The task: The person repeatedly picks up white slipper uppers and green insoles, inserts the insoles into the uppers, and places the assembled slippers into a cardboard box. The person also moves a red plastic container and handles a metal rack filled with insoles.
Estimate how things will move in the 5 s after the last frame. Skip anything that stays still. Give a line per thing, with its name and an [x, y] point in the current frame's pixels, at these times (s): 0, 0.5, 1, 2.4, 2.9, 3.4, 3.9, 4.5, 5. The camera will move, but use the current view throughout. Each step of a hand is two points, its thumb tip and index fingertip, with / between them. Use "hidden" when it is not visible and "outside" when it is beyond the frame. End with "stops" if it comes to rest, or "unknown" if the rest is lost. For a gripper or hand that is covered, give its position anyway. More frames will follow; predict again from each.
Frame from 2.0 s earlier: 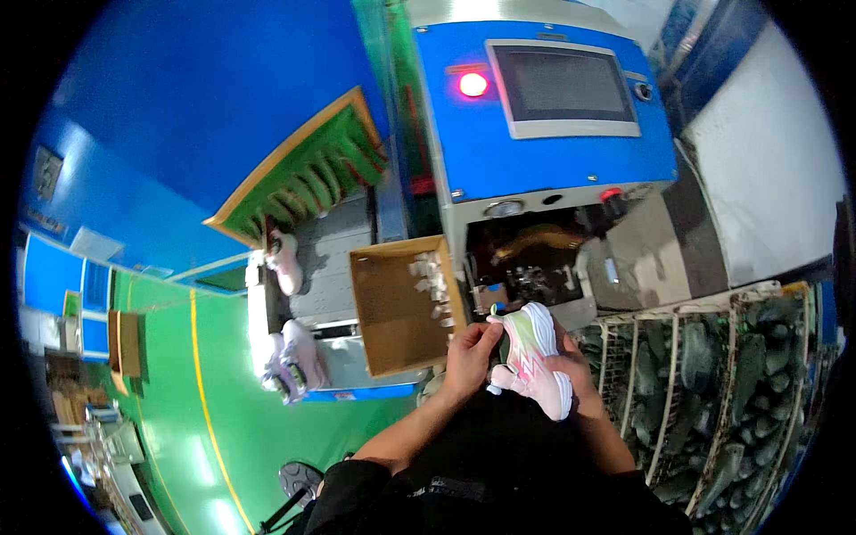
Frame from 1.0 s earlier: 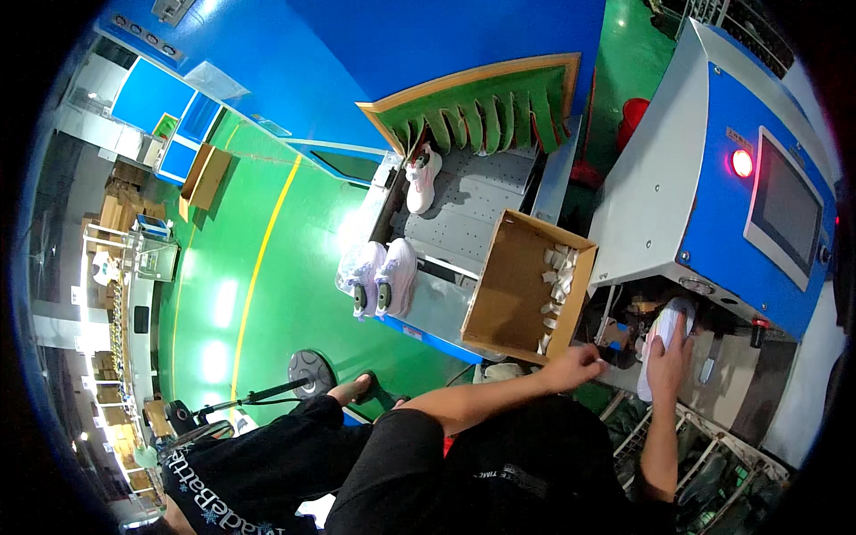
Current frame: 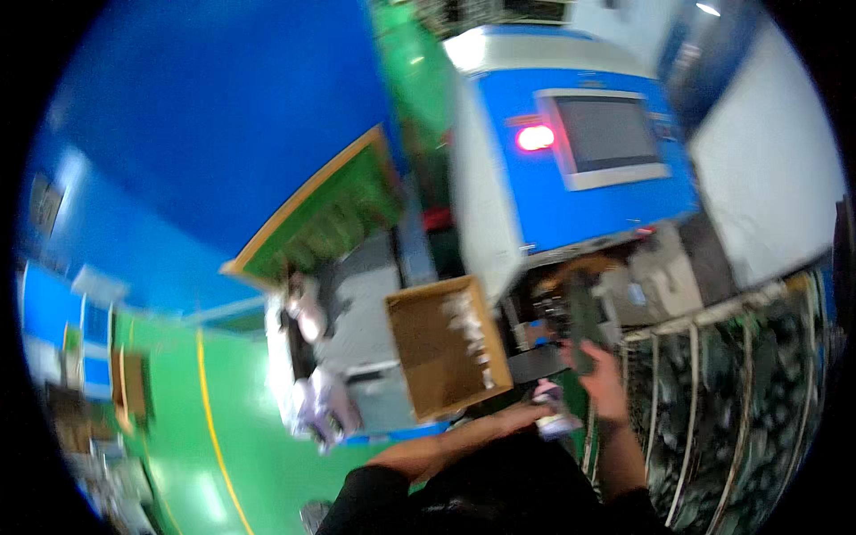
pink and white sneaker: [554, 412] [534, 403] [588, 413] [350, 395] [372, 406] stops
pink and white sneaker: [306, 309] [306, 309] [306, 309] [306, 309] [306, 309] [317, 307] [409, 331] [566, 386] [589, 371]
green shoe last: [583, 321] [668, 408] hidden hidden hidden hidden hidden hidden hidden
left hand: [551, 410]/[554, 416] [560, 391]/[553, 393] [586, 407]/[577, 405] [380, 414]/[373, 413] [334, 361]/[339, 365] [324, 317]/[311, 320] [405, 368]/[375, 340] [530, 359]/[534, 364] [543, 367]/[545, 367]
right hand: [585, 353]/[579, 341] [660, 438]/[676, 417] unknown

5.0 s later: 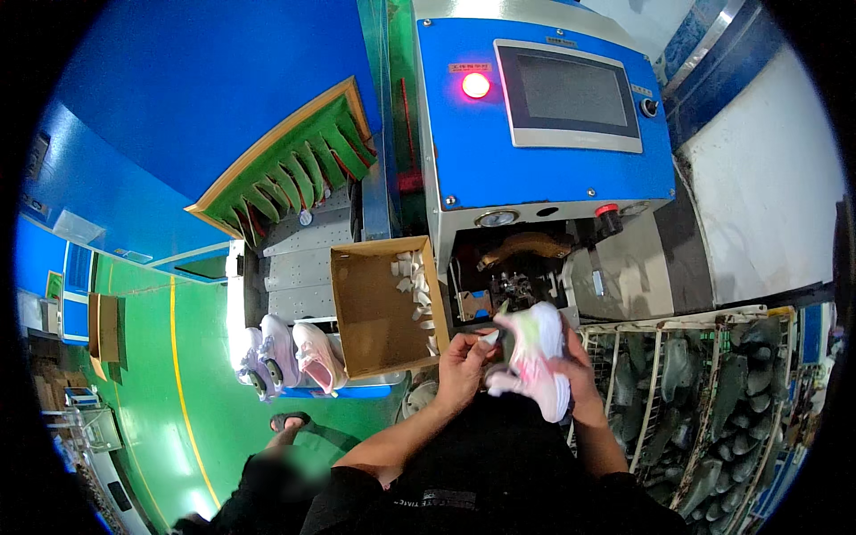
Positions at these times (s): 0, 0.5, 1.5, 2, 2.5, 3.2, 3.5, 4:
pink and white sneaker: [535, 358] [542, 305] [550, 339] [477, 393] [494, 379] [559, 409] [543, 404] [411, 373]
green shoe last: hidden hidden [537, 290] [525, 308] [628, 413] hidden [746, 494] hidden
left hand: [487, 344]/[490, 344] [516, 335]/[516, 338] [495, 344]/[500, 352] [466, 376]/[469, 380] [507, 364]/[497, 364] [578, 401]/[559, 393] [555, 390]/[536, 384] [370, 392]/[382, 375]
right hand: [552, 361]/[555, 317] [536, 305]/[543, 265] [532, 361]/[560, 329] [511, 326]/[520, 306] [594, 441]/[623, 417] outside [713, 534]/[720, 522] [725, 451]/[735, 438]

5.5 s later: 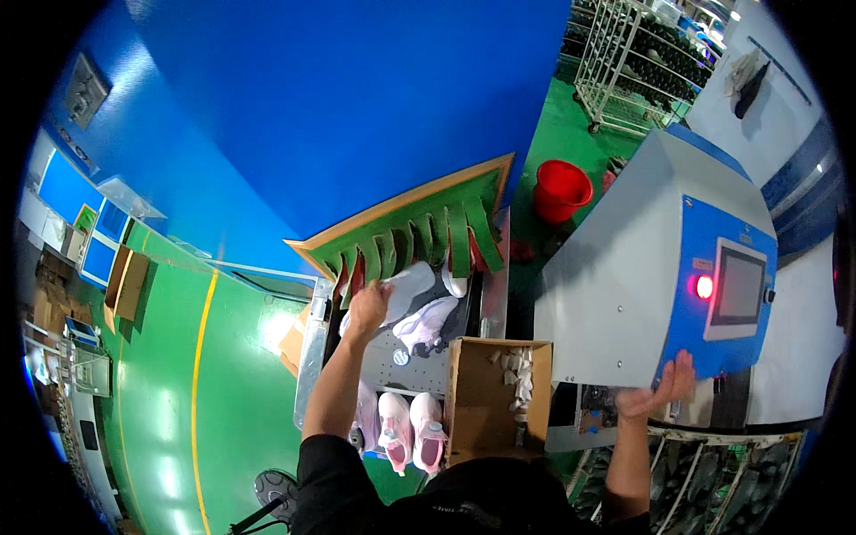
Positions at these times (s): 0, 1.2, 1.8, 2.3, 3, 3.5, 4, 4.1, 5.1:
pink and white sneaker: [397, 293] [668, 492] [669, 456] [647, 402] [650, 469] [584, 503] [616, 526] [614, 525] outside
green shoe last: hidden hidden hidden hidden [625, 413] [611, 423] [568, 531] outside hidden
small white heel insert: hidden hidden [601, 443] [541, 430] hidden hidden hidden hidden hidden
left hand: [391, 287]/[379, 288] [594, 466]/[592, 468] [599, 452]/[592, 445] [543, 438]/[532, 434] [593, 446]/[589, 457] [547, 460]/[542, 460] [593, 496]/[583, 486] [595, 495]/[588, 485] [423, 490]/[411, 473]
right hand: [647, 390]/[672, 360] [636, 480]/[633, 443] [646, 448]/[660, 419] [618, 410]/[639, 379] [609, 478]/[634, 456] [605, 446]/[614, 421] [571, 531]/[558, 534] outside [583, 478]/[582, 487]

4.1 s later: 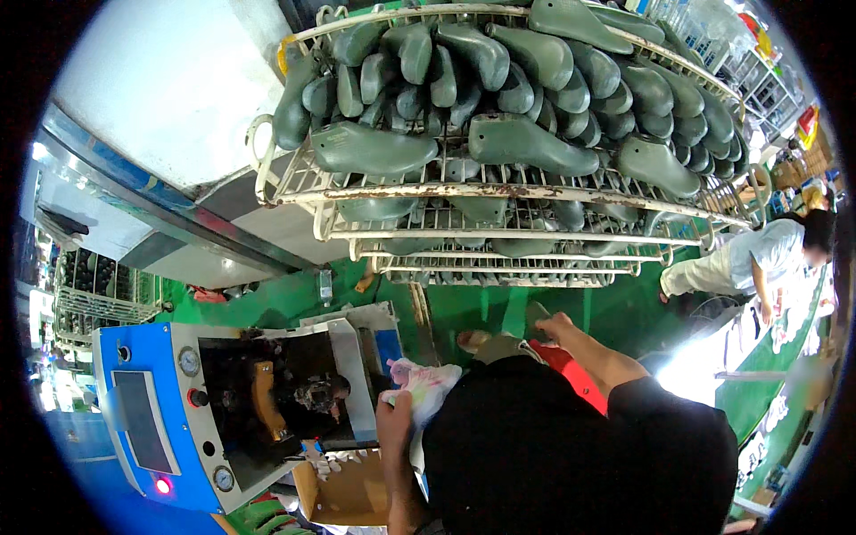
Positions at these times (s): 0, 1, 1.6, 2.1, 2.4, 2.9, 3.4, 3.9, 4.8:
pink and white sneaker: outside outside outside outside outside outside outside [469, 479] outside
pink and white sneaker: [397, 522] [397, 522] [473, 527] [580, 515] [729, 452] hidden hidden hidden hidden
pink and white sneaker: [423, 391] [463, 528] [464, 507] [561, 499] [714, 439] hidden hidden hidden hidden
left hand: [405, 394]/[401, 393] [442, 528]/[433, 532] [495, 514]/[497, 505] [582, 487]/[585, 483] [726, 429]/[734, 418] [571, 455]/[573, 450] [488, 424]/[503, 429] [482, 412]/[498, 420] [452, 513]/[425, 518]
right hand: [532, 319]/[537, 326] [442, 321]/[451, 321] [430, 354]/[423, 345] [406, 375]/[401, 377] [403, 386]/[399, 388] [446, 398]/[439, 399] [450, 370]/[441, 363] [438, 357]/[430, 352] [461, 484]/[428, 503]

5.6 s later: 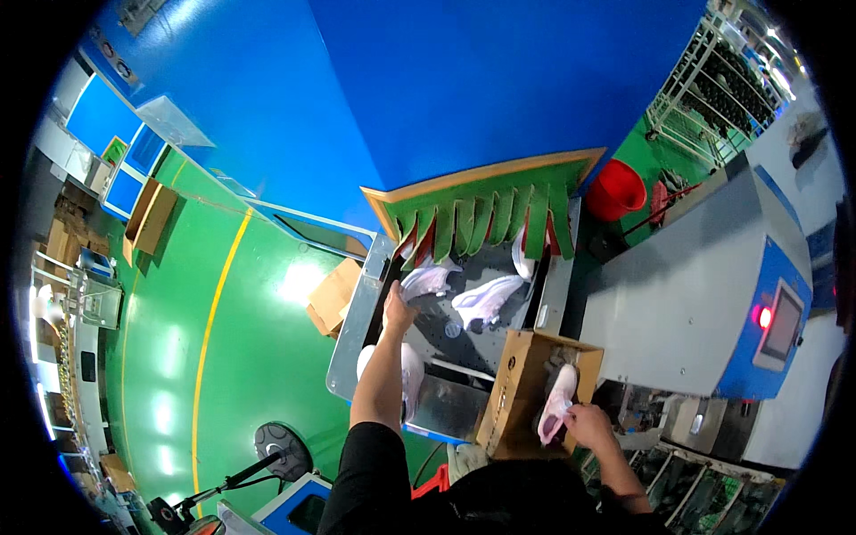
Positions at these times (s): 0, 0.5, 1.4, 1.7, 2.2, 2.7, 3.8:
lavender sneaker: [427, 280] [384, 327] [512, 470] [549, 510] outside outside outside
lavender sneaker: [486, 300] [481, 292] [558, 424] [541, 494] [550, 532] outside outside
left hand: [417, 306]/[399, 283] [358, 331]/[353, 317] [498, 468]/[500, 450] [550, 496]/[544, 465] [492, 521]/[488, 507] outside outside
right hand: [567, 416]/[572, 415] [472, 312]/[474, 288] [577, 406]/[577, 384] [569, 490]/[562, 480] [564, 524]/[552, 517] [550, 534]/[535, 525] outside

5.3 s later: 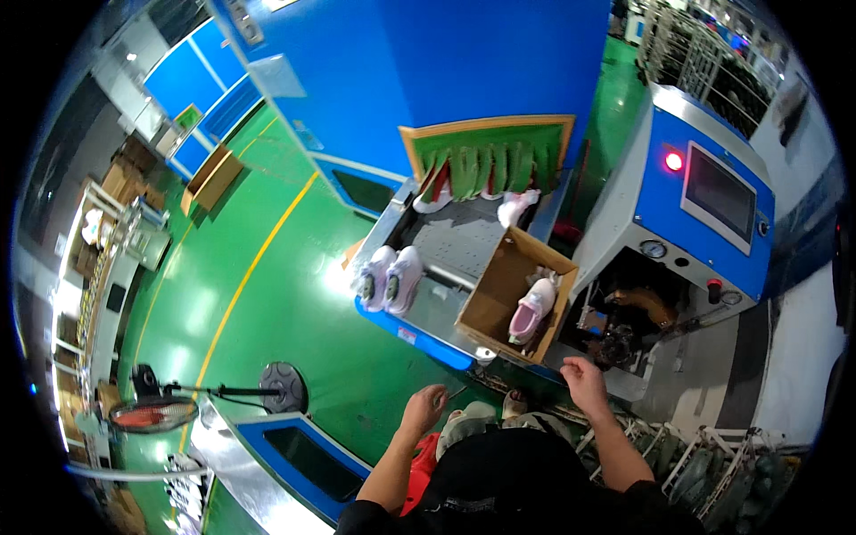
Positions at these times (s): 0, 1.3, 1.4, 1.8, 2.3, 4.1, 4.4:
pink and white sneaker: [433, 195] [434, 193] [457, 202] [566, 308] [634, 386] [639, 348] [569, 415]
left hand: [446, 396]/[445, 388] [429, 222]/[415, 220] [453, 252]/[438, 235] [542, 328]/[539, 316] [604, 360]/[604, 371] [541, 322]/[532, 321] [571, 383]/[565, 402]
right hand: [566, 368]/[567, 360] [521, 297]/[551, 271] [498, 271]/[532, 250] [572, 330]/[580, 296] [630, 408]/[633, 372] [616, 368]/[648, 350] [596, 400]/[619, 393]

